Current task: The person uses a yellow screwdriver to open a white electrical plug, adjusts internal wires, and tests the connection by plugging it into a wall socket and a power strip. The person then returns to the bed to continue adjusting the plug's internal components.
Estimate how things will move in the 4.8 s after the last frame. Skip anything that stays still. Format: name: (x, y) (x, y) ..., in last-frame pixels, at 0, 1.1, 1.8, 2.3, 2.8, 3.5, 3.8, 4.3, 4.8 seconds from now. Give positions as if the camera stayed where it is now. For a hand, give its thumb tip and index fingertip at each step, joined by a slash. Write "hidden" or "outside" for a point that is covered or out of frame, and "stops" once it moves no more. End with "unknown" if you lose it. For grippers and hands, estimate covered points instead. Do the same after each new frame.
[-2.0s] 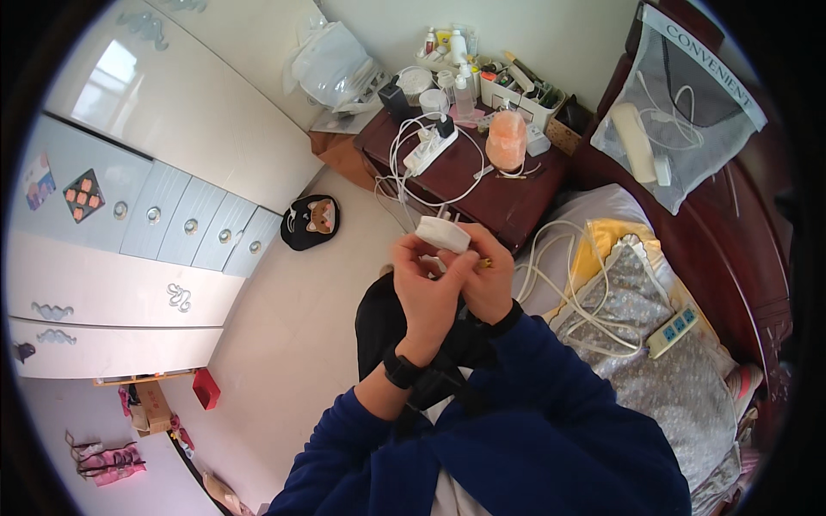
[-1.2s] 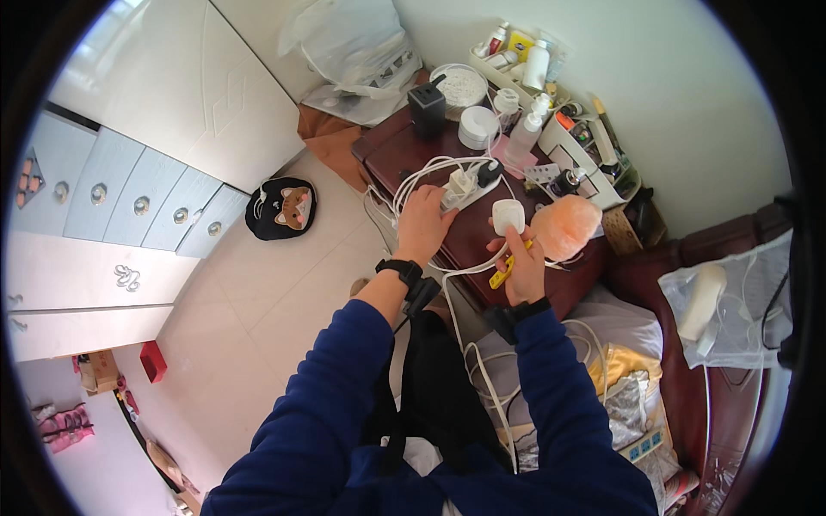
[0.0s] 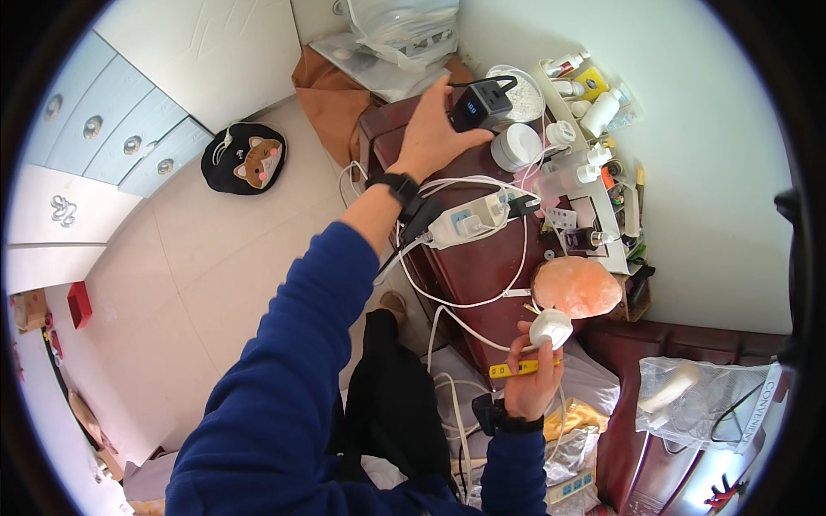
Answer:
white three-pin plug: (550, 328) (523, 229) (517, 251) (465, 248) (519, 287) (517, 278) (525, 296) (535, 316) (436, 253)
yellow screwdriver: (519, 368) (491, 273) (497, 297) (475, 299) (490, 331) (494, 326) (501, 345) (506, 368) (423, 314)
small white USB charger: hidden hidden (458, 190) (454, 184) (464, 205) (460, 204) (456, 206) (484, 252) (510, 297)
left hand: (480, 128)/(444, 85) (469, 234)/(468, 212) (449, 202)/(459, 173) (452, 202)/(449, 172) (472, 235)/(464, 189) (460, 236)/(461, 192) (462, 218)/(464, 194) (490, 296)/(492, 275) (444, 285)/(440, 232)
right hand: (549, 342)/(545, 319) (526, 238)/(516, 225) (517, 260)/(506, 253) (471, 265)/(463, 259) (527, 295)/(505, 292) (529, 290)/(509, 278) (539, 310)/(517, 296) (540, 333)/(524, 322) (403, 307)/(415, 279)

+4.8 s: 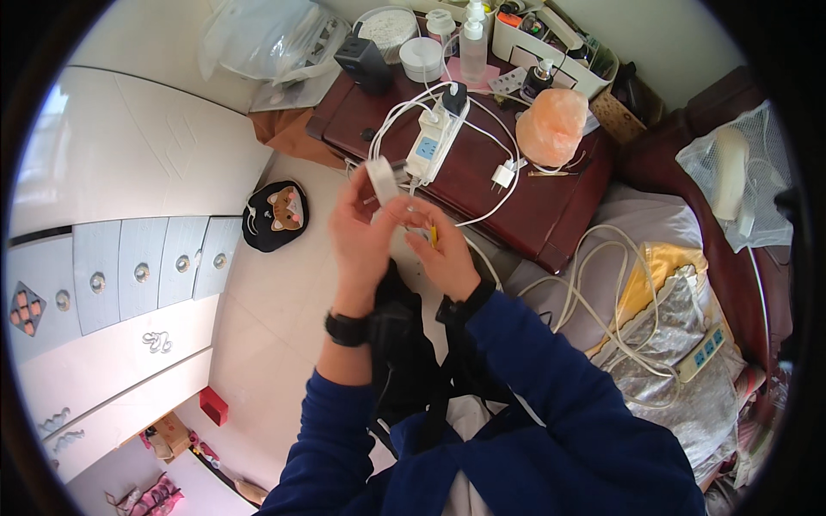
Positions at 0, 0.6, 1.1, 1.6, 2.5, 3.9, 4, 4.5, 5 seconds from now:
white three-pin plug: (382, 181) (401, 156) (409, 142) (408, 143) (398, 140) (408, 147) stops
yellow screwdriver: (432, 235) (416, 265) (388, 240) (378, 240) (362, 235) (362, 244) (375, 242) (428, 211) (433, 187)
left hand: (402, 198)/(379, 165) (395, 172)/(408, 134) (396, 156)/(412, 128) (391, 156)/(411, 129) (383, 154)/(400, 126) (387, 161)/(413, 140) (388, 161)/(413, 139) (397, 160)/(414, 141) (407, 163)/(415, 143)
right hand: (410, 239)/(407, 211) (400, 273)/(405, 285) (380, 249)/(383, 256) (375, 250)/(378, 253) (365, 253)/(369, 252) (365, 259)/(366, 257) (372, 256)/(373, 254) (416, 209)/(415, 209) (426, 188)/(433, 167)

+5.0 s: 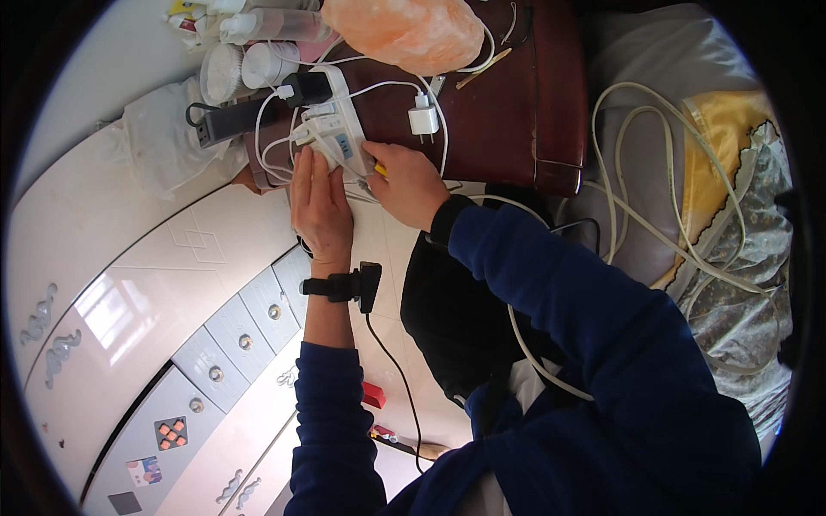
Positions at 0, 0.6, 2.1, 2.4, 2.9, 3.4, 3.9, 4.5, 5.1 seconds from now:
left hand: (334, 169)/(320, 152) (330, 176)/(315, 156) (326, 177)/(310, 155) (314, 180)/(305, 150) stops
right hand: (371, 177)/(367, 146) (371, 176)/(369, 146) (369, 178)/(366, 152) (367, 180)/(365, 159) (367, 184)/(365, 158) (367, 186)/(365, 164) stops

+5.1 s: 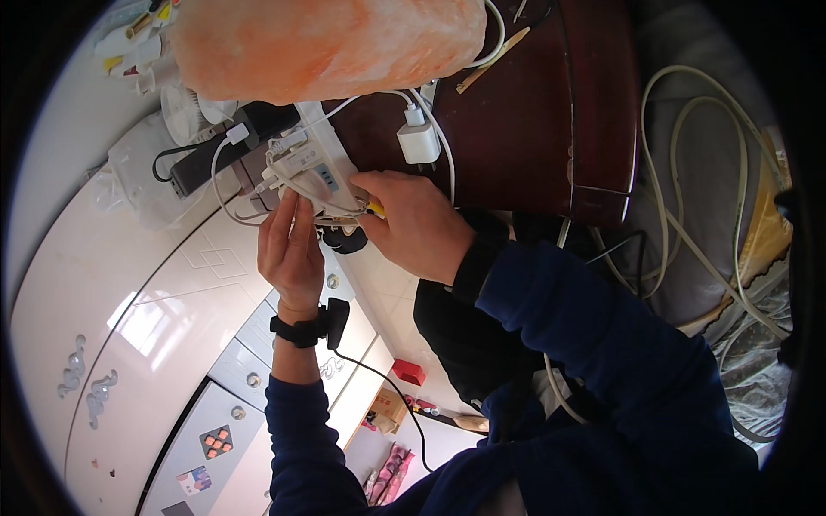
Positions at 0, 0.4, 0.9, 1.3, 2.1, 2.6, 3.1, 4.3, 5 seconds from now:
white three-pin plug: (307, 197) (303, 200) (305, 201) (306, 199) (302, 191) (384, 281) (404, 310) outside outside
yellow screwdriver: (376, 206) (376, 208) (372, 213) (372, 212) (388, 182) (463, 214) hidden outside outside
left hand: (309, 214)/(308, 196) (307, 212)/(303, 199) (305, 215)/(300, 198) (305, 215)/(300, 196) (320, 209)/(283, 189) (395, 306)/(374, 251) (403, 334)/(402, 286) outside outside
right hand: (361, 216)/(363, 191) (362, 217)/(365, 197) (360, 217)/(365, 198) (361, 218)/(365, 197) (374, 193)/(370, 160) (443, 239)/(439, 203) unknown

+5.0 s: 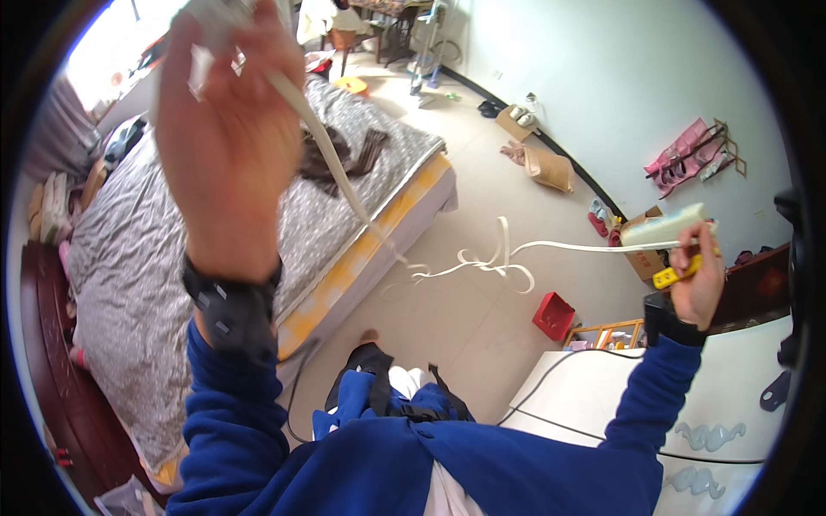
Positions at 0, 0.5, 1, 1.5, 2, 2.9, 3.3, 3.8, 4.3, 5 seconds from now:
white three-pin plug: (222, 28) outside (521, 61) (520, 47) (507, 34) (492, 71) (490, 80) stops
yellow screwdriver: (679, 271) (752, 255) (705, 178) (654, 71) (605, 55) (538, 97) (531, 122) (524, 104) stops
cream power strip with blue sockets and long cord: (663, 228) (720, 286) (688, 176) (635, 69) (591, 47) (531, 87) (528, 114) (523, 97) stops
left hand: (170, 43)/outside outside (518, 58)/(523, 59) (519, 45)/(519, 46) (505, 33)/(505, 34) (490, 70)/(490, 70) (488, 78)/(489, 78) (485, 76)/(486, 76) (486, 77)/(486, 76) (492, 80)/(488, 76)
right hand: (707, 229)/(695, 239) (769, 230)/(763, 223) (712, 158)/(708, 156) (654, 55)/(650, 56) (604, 45)/(601, 47) (542, 93)/(539, 96) (529, 120)/(527, 122) (520, 102)/(521, 104) stops

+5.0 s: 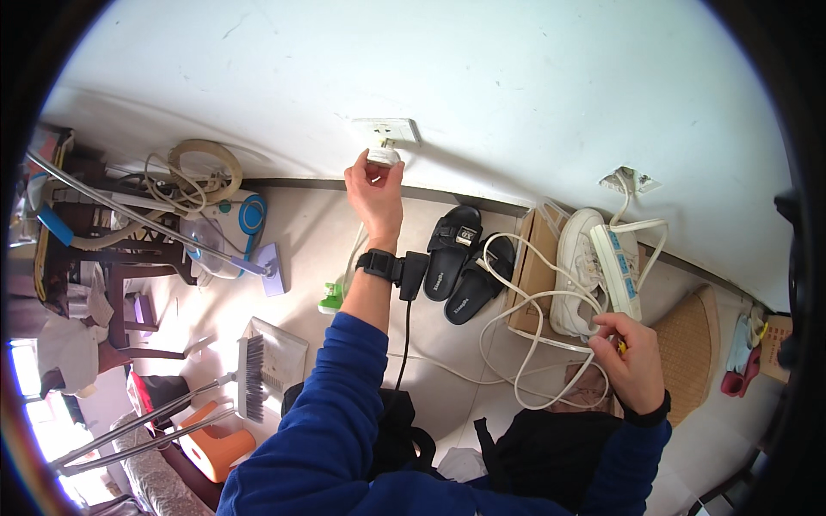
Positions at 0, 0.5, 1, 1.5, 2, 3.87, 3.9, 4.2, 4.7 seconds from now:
yellow screwdriver: (621, 346) (627, 349) (627, 355) (626, 356) (625, 356) (597, 342) (597, 342) (596, 346) (595, 350)
left hand: (399, 162)/(371, 153) (405, 158)/(375, 158) (404, 160)/(374, 157) (400, 162)/(373, 158) (400, 165)/(373, 156) (414, 164)/(382, 150) (415, 164)/(382, 150) (416, 161)/(380, 148) (416, 159)/(389, 158)
right hand: (599, 342)/(599, 322) (601, 345)/(605, 322) (601, 352)/(605, 327) (601, 353)/(605, 327) (600, 354)/(604, 327) (575, 345)/(579, 322) (574, 345)/(578, 323) (574, 349)/(578, 327) (574, 352)/(578, 329)

